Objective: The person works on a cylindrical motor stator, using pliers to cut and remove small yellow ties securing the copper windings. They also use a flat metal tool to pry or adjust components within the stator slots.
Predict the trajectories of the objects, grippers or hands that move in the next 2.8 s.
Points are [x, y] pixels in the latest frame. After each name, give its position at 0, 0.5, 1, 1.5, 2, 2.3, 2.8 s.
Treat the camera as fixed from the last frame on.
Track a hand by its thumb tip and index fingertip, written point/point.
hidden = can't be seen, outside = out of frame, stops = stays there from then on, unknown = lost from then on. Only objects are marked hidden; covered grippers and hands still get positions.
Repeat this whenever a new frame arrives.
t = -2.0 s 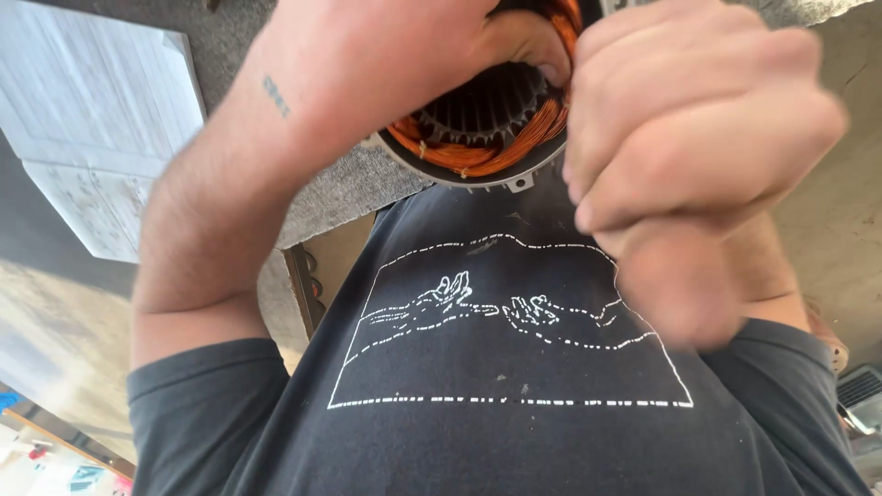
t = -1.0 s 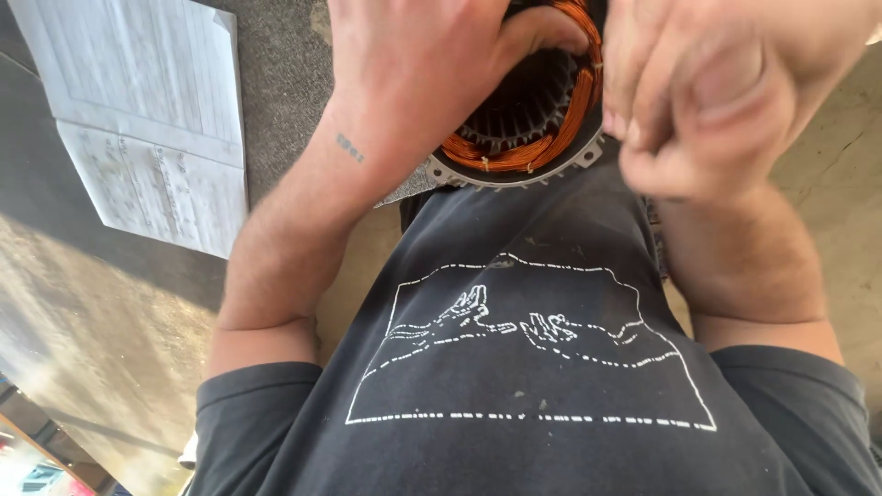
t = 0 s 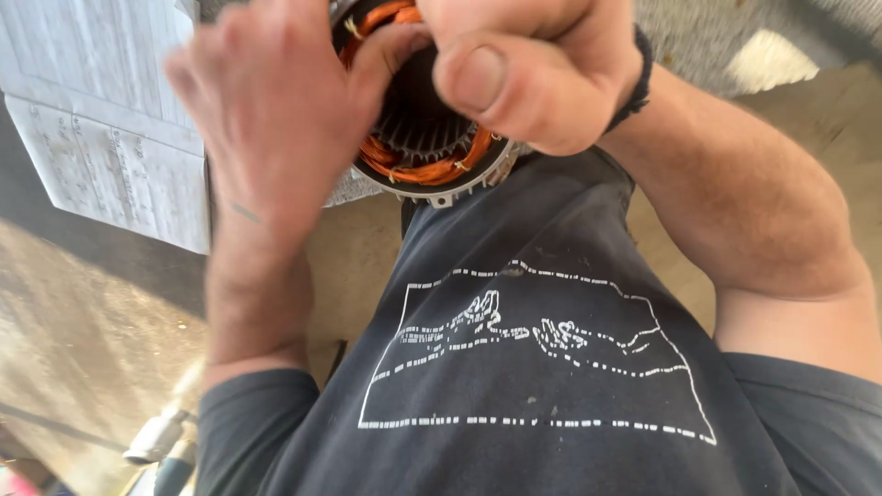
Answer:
motor stator with copper windings: [427, 99] [403, 136] [403, 146] [401, 136] [413, 129] [415, 123] [474, 108]
left hand: [413, 31]/[322, 17] [454, 130]/outside [440, 84]/[455, 23] [448, 105]/[468, 17] [451, 102]/[459, 15] [452, 120]/[467, 12] [411, 232]/[391, 46]
right hand: [482, 46]/[499, 94] [475, 159]/[528, 165] [428, 191]/[492, 173] [455, 183]/[498, 186] [472, 209]/[493, 199] [553, 276]/[552, 255] [630, 247]/[622, 77]

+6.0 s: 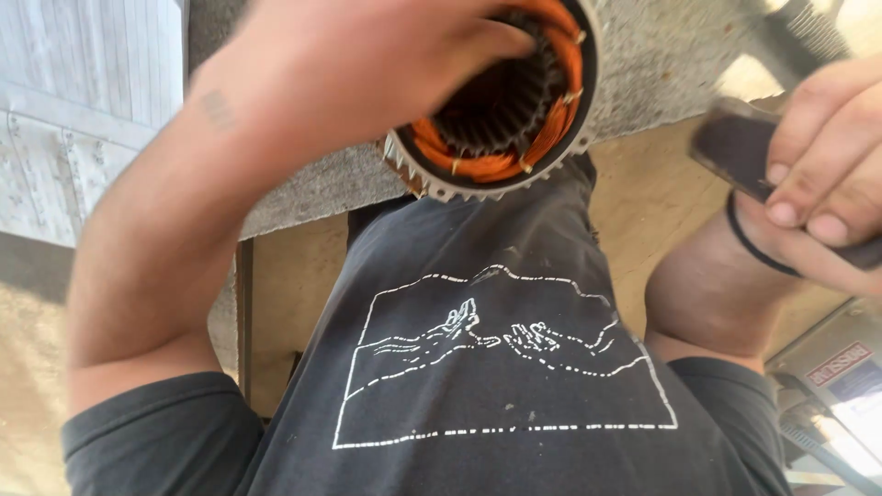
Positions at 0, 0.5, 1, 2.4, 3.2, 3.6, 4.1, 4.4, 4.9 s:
motor stator with copper windings: [489, 94] [498, 146] [454, 209] [434, 178] [426, 110] [432, 115] [461, 105] [470, 107] [475, 103]
flat dark metal tool: [751, 154] [639, 63] hidden [619, 79] stops
left hand: [494, 56]/[541, 42] [403, 163]/[376, 72] [430, 161]/[460, 68] [409, 148]/[438, 75] [374, 168]/[395, 121] [379, 160]/[377, 140] [391, 148]/[397, 137] [371, 152]/[379, 156] [386, 201]/[416, 131]
right hand: [810, 223]/[796, 225] [618, 65]/[632, 34] [504, 188]/[497, 47] [464, 119]/[480, 63] [486, 221]/[461, 169] [472, 213]/[457, 191] [447, 218]/[461, 181] [443, 217]/[470, 179] [414, 223]/[433, 158]

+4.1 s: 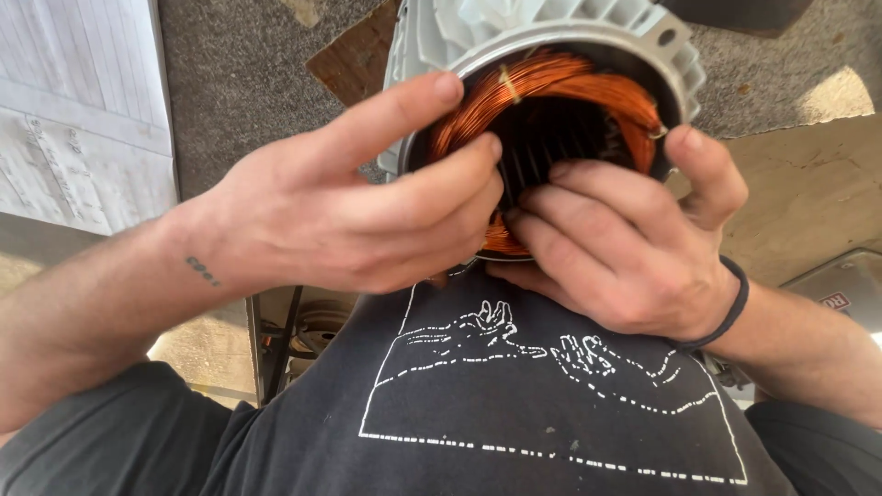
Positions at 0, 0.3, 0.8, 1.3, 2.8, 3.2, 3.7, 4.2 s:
motor stator with copper windings: [544, 110] [559, 116] [574, 123] [602, 145] [526, 251] [610, 273] [610, 276] [622, 308]
left hand: [448, 193]/[454, 172] [416, 193]/[428, 198] [443, 272]/[490, 182] [485, 254]/[579, 86] [476, 221]/[403, 163] [494, 267]/[524, 195] [575, 241]/[639, 241] [478, 380]/[569, 162]
right hand: [508, 254]/[530, 207] [502, 248]/[542, 205] [471, 272]/[500, 192] [471, 273]/[504, 222] [552, 246]/[557, 239] [664, 300]/[737, 253] [648, 228]/[702, 243] [702, 379]/[826, 233]

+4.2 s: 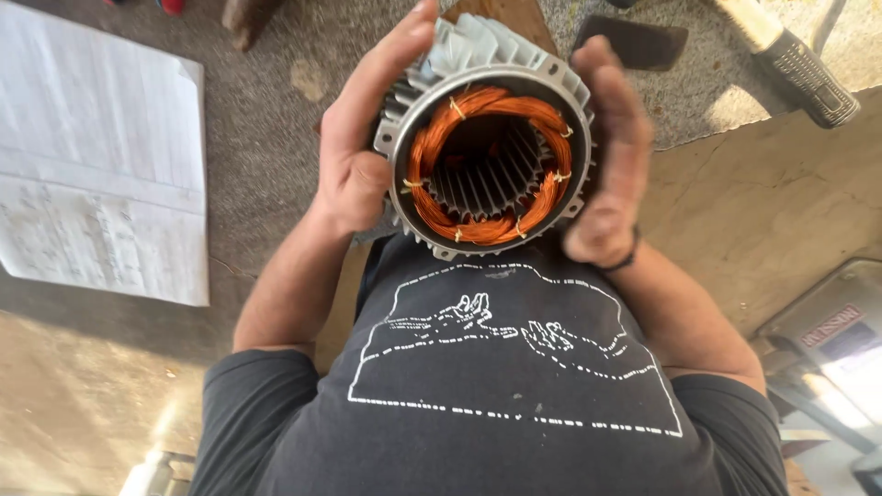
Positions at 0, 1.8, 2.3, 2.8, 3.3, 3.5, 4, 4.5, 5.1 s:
motor stator with copper windings: [485, 145] [360, 111] [342, 86] [328, 75] [325, 82] [323, 75] [320, 74] [318, 74] [322, 97]
metal pliers: hidden outside outside [473, 140] [469, 156] [462, 153] [456, 152] [449, 145] [486, 249]
small yellow tie: hidden hidden [384, 163] [384, 163] [384, 163] [384, 163] [396, 153] [408, 138] [461, 257]
left hand: [364, 168]/[412, 37] [367, 143]/[343, 78] [395, 164]/[388, 143] [402, 180]/[381, 138] [399, 188]/[377, 147] [399, 182]/[377, 142] [376, 178]/[374, 139] [373, 162]/[362, 153] [370, 173]/[361, 157]
right hand: [595, 231]/[619, 75] outside outside [480, 167]/[483, 175] [477, 171]/[477, 183] [469, 168]/[482, 183] [459, 164]/[487, 184] [454, 165]/[474, 171] [485, 267]/[490, 245]

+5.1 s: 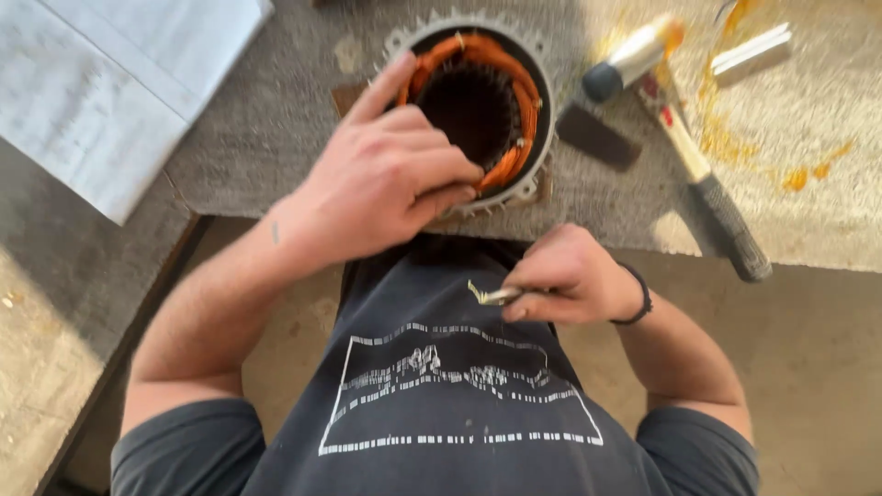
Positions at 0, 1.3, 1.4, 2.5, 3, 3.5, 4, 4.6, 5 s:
motor stator with copper windings: [466, 110] [434, 50] [446, 52] [463, 69] [469, 79] [460, 64] [454, 62] [458, 69] [464, 83]
metal pliers: [513, 293] [544, 161] [542, 166] [472, 241] [543, 191] [593, 210] [585, 207] [544, 200] [542, 191]
small yellow tie: [478, 292] [282, 112] stops
left hand: [466, 187]/[465, 171] [392, 136]/[407, 104] [419, 120]/[422, 109] [425, 115]/[425, 117] [428, 124]/[430, 110] [412, 119]/[412, 114] [412, 115]/[406, 114] [408, 120]/[408, 117] [410, 113]/[419, 113]
right hand: [508, 308]/[515, 292] [542, 167]/[541, 181] [537, 176]/[548, 189] [480, 252]/[514, 237] [556, 195]/[547, 199] [604, 214]/[604, 226] [593, 202]/[600, 221] [531, 219]/[549, 219] [544, 216]/[558, 204]

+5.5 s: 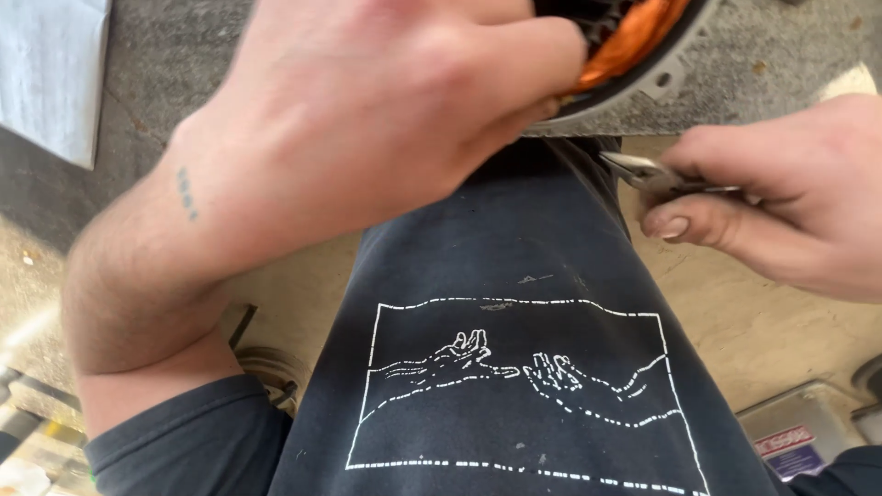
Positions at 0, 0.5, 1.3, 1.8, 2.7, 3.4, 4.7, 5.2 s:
motor stator with copper windings: [613, 41] [641, 47] [596, 44] [617, 47] [591, 71] [587, 52] [582, 87] [553, 59]
metal pliers: [664, 179] [664, 150] [668, 154] [637, 153] [633, 181] [656, 161] [566, 256] [626, 286]
left hand: [502, 98]/[489, 100] [502, 117]/[524, 93] [490, 123]/[475, 128] [495, 136]/[474, 137] [490, 142]/[505, 125] [502, 153]/[493, 139] [484, 163]/[519, 146] [448, 176]/[509, 164]
right hand: [644, 234]/[647, 203] [700, 166]/[667, 163] [699, 162]/[684, 164] [636, 185]/[651, 189] [651, 215]/[627, 197] [667, 175]/[665, 173] [580, 289]/[621, 256] [620, 317]/[617, 252]

